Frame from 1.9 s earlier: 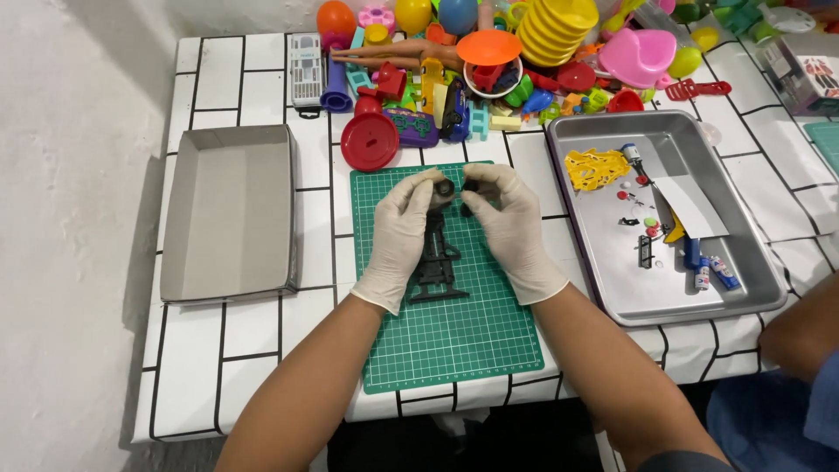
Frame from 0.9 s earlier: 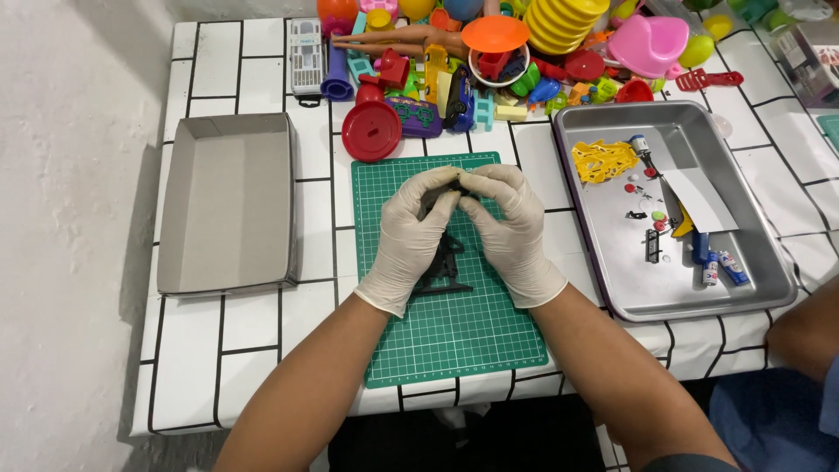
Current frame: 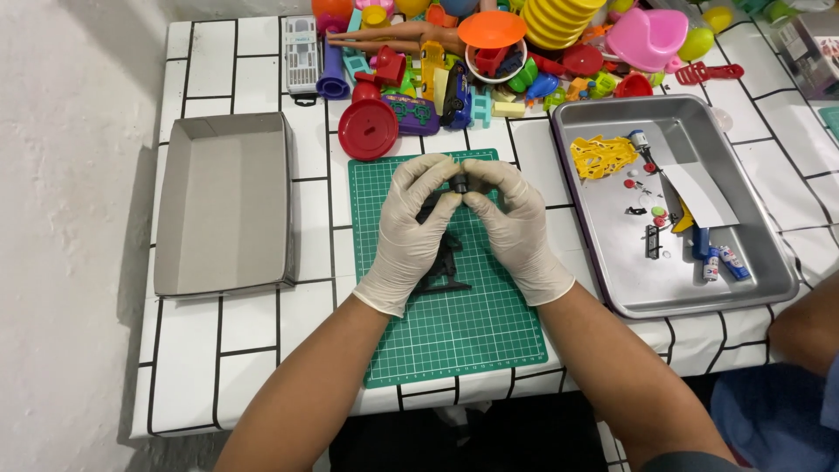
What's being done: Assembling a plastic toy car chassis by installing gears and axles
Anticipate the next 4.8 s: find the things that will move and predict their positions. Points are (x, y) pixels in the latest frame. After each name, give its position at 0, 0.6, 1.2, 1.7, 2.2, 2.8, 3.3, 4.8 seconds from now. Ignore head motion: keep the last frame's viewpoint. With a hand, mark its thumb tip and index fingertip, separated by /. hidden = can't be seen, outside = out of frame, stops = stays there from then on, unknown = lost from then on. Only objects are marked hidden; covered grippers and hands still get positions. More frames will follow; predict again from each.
small black toy wheel: (460, 182) (463, 182) (453, 179) (459, 185) (462, 189) (492, 162) (483, 171) (480, 173)
left hand: (458, 190)/(452, 161) (461, 189)/(459, 166) (447, 179)/(445, 165) (451, 183)/(457, 165) (442, 176)/(456, 170) (416, 169)/(428, 153) (398, 160)/(412, 177) (446, 178)/(441, 167)
right hand: (459, 194)/(465, 166) (464, 191)/(468, 171) (455, 198)/(462, 159) (454, 196)/(464, 167) (455, 194)/(462, 172) (492, 168)/(499, 157) (493, 180)/(485, 164) (637, 137)/(634, 144)

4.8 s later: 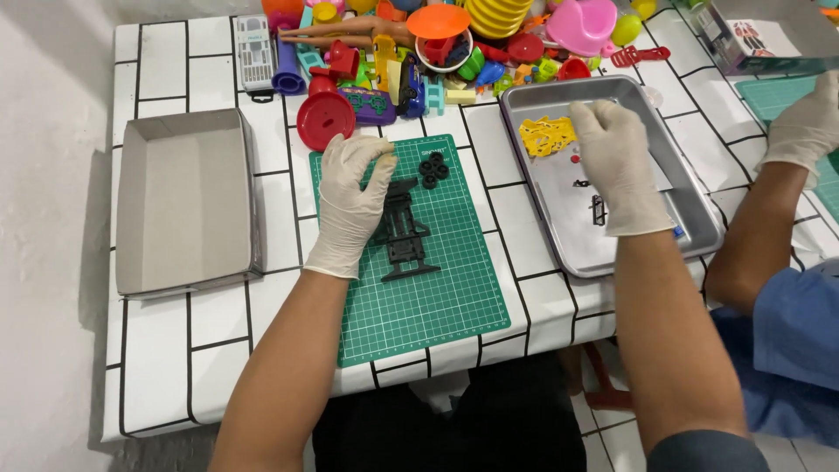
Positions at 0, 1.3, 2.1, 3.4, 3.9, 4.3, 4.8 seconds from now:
left hand: (398, 159)/(393, 149) (392, 155)/(388, 148) (392, 170)/(392, 169) (384, 189)/(383, 179) (389, 196)/(387, 182) (391, 196)/(388, 181) (395, 196)/(389, 173)
right hand: (573, 113)/(572, 121) (524, 142)/(525, 135) (395, 180)/(394, 159) (399, 202)/(403, 199) (402, 205)/(404, 202) (406, 201)/(401, 198) (405, 195)/(401, 192)

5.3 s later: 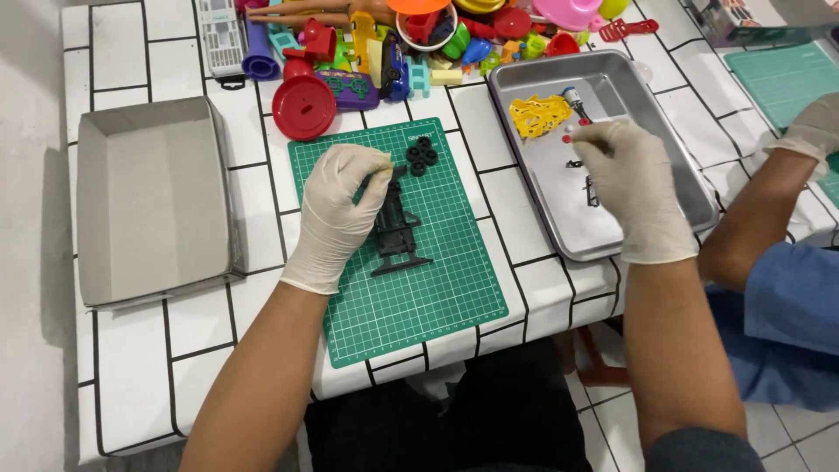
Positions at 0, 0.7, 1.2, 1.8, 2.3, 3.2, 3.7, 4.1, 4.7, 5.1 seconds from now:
left hand: (390, 167)/(391, 170) (397, 171)/(399, 159) (382, 168)/(381, 148) (380, 159)/(380, 155) (382, 165)/(384, 163) (376, 208)/(357, 142) (382, 207)/(354, 125) (384, 208)/(360, 128) stops
right hand: (577, 146)/(573, 134) (604, 146)/(597, 150) (401, 151)/(396, 145) (396, 154)/(392, 146) (388, 167)/(386, 160) (393, 189)/(395, 186) (396, 188)/(396, 185) (396, 186)/(397, 183) (394, 187)/(395, 184) (391, 190)/(391, 188)

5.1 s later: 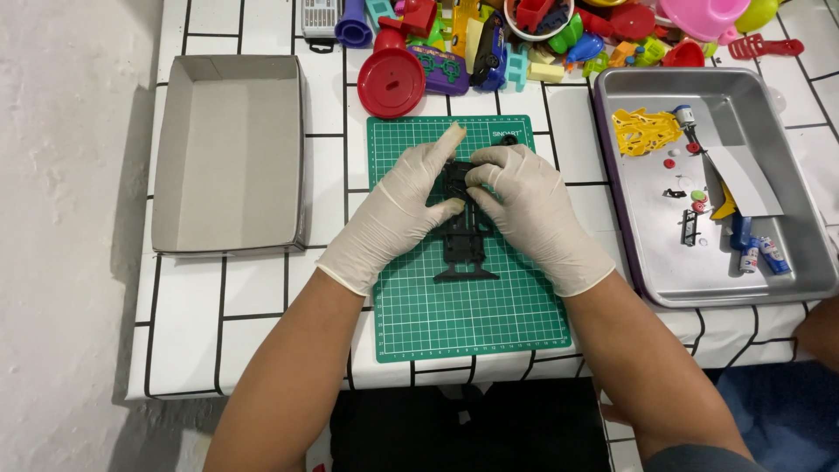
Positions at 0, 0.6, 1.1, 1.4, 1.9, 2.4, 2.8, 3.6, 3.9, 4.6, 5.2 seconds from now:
black toy car chassis: (461, 223) (459, 225) (459, 224) (458, 224) (460, 209) (460, 207) (461, 208) (460, 206) (464, 206) stops
left hand: (463, 209)/(459, 119) (461, 212)/(459, 127) (462, 211)/(460, 135) (461, 213)/(459, 136) (470, 195)/(458, 106) (462, 171)/(464, 164) (461, 175)/(460, 167) (461, 172)/(458, 163) (462, 171)/(458, 163) stops
right hand: (472, 187)/(473, 184) (469, 190)/(472, 186) (467, 191)/(471, 188) (471, 194)/(474, 192) (475, 175)/(477, 172) (475, 171)/(478, 173) (473, 171)/(476, 172) (476, 170)/(479, 170) stops

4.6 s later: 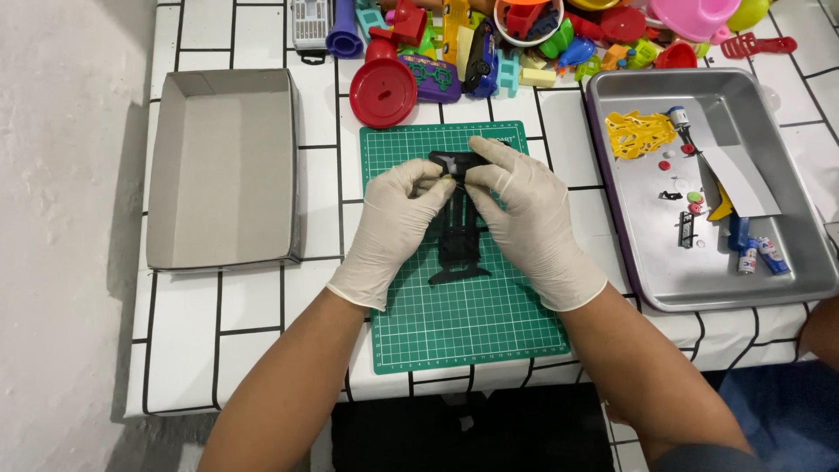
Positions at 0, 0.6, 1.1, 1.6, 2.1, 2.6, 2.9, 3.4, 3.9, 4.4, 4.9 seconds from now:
black toy car chassis: (459, 218) (462, 216) (460, 216) (466, 218) (466, 217) (475, 191) (474, 191) (485, 186) (479, 212) (481, 217) (474, 216)
left hand: (458, 183)/(452, 174) (460, 180)/(454, 169) (460, 182)/(454, 171) (468, 184)/(460, 174) (466, 182)/(458, 170) (469, 179)/(465, 155) (472, 186)/(467, 158) (476, 184)/(476, 159) (469, 178)/(465, 155) (471, 185)/(466, 168) (467, 179)/(458, 166)
right hand: (470, 183)/(471, 181) (472, 179)/(473, 177) (469, 182)/(469, 179) (474, 184)/(475, 183) (478, 182)/(474, 178) (477, 180)/(522, 121) (481, 181)/(526, 112) (494, 183)/(542, 112) (486, 178)/(476, 122) (480, 180)/(472, 167) (479, 171)/(468, 167)

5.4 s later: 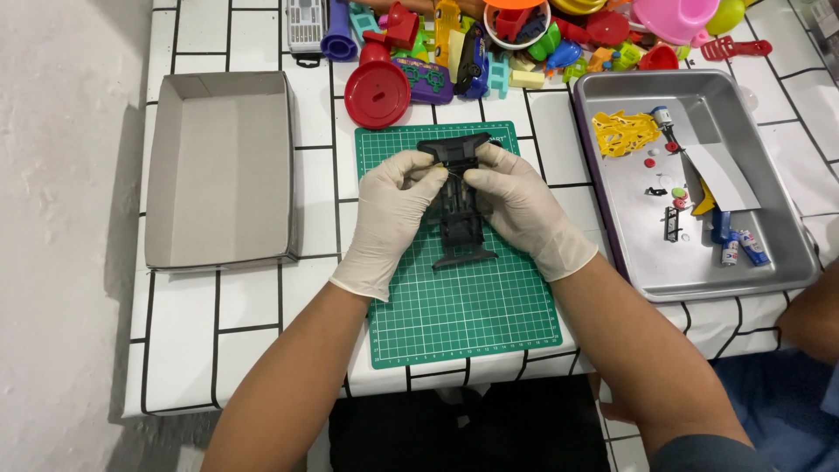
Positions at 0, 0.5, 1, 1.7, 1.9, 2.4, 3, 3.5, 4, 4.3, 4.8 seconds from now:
black toy car chassis: (459, 203) (458, 203) (458, 204) (450, 198) (454, 202) (455, 205) (446, 218) (451, 230) (461, 234) stops
left hand: (448, 171)/(443, 162) (451, 175)/(444, 162) (449, 175)/(445, 166) (437, 167)/(434, 159) (442, 169)/(437, 161) (447, 172)/(441, 164) (435, 182)/(407, 146) (438, 197)/(420, 178) (463, 169)/(445, 138) (446, 157)/(445, 154) (446, 162)/(451, 157)
right hand: (459, 175)/(457, 153) (460, 173)/(471, 154) (455, 173)/(467, 157) (454, 184)/(459, 166) (460, 177)/(460, 167) (463, 177)/(465, 169) (458, 188)/(458, 158) (466, 198)/(456, 175) (505, 155)/(500, 174) (605, 210)/(598, 199) (688, 224)/(675, 225)

